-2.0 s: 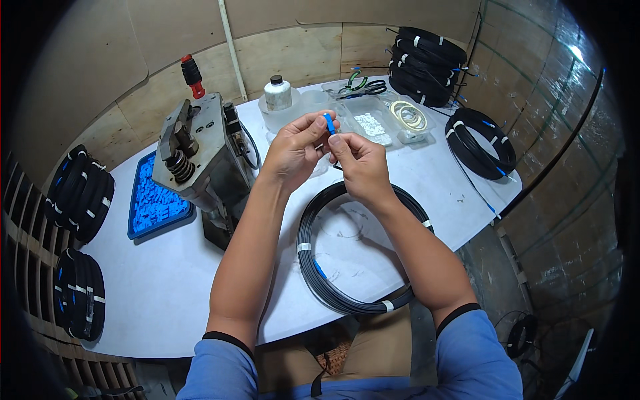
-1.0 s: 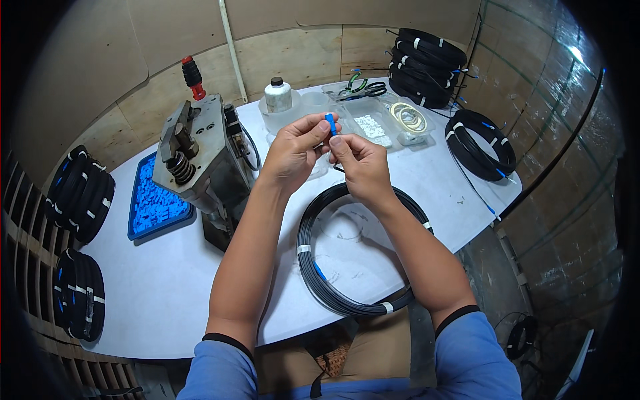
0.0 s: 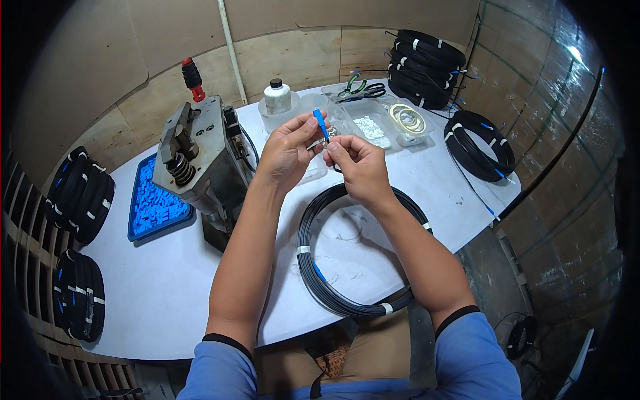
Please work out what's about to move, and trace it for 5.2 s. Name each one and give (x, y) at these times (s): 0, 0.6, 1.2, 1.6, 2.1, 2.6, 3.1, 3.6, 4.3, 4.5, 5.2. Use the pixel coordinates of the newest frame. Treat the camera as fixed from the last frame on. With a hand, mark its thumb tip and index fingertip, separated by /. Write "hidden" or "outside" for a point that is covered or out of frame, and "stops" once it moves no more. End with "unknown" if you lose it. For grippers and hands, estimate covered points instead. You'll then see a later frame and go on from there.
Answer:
left hand: (311, 118)/(321, 114) (313, 121)/(324, 118) (321, 126)/(325, 120) (320, 125)/(323, 120) (324, 124)/(326, 120) stops

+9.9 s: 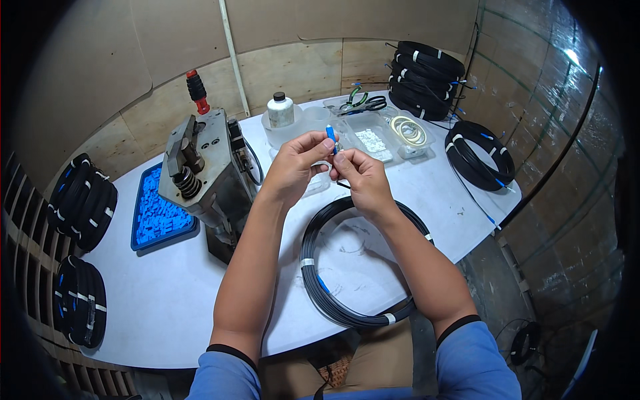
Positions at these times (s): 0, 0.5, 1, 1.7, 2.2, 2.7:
blue cable connector: (330, 135) (328, 135) (332, 133) (333, 136) (321, 154) (323, 257)
left hand: (329, 141)/(336, 140) (328, 138)/(334, 138) (330, 139)/(337, 139) (332, 169)/(328, 161) (324, 231)/(323, 210) (340, 216)/(322, 207)
right hand: (337, 156)/(329, 162) (337, 156)/(328, 162) (337, 155)/(328, 161) (335, 156)/(330, 161) (327, 172)/(328, 175) (336, 261)/(334, 256)

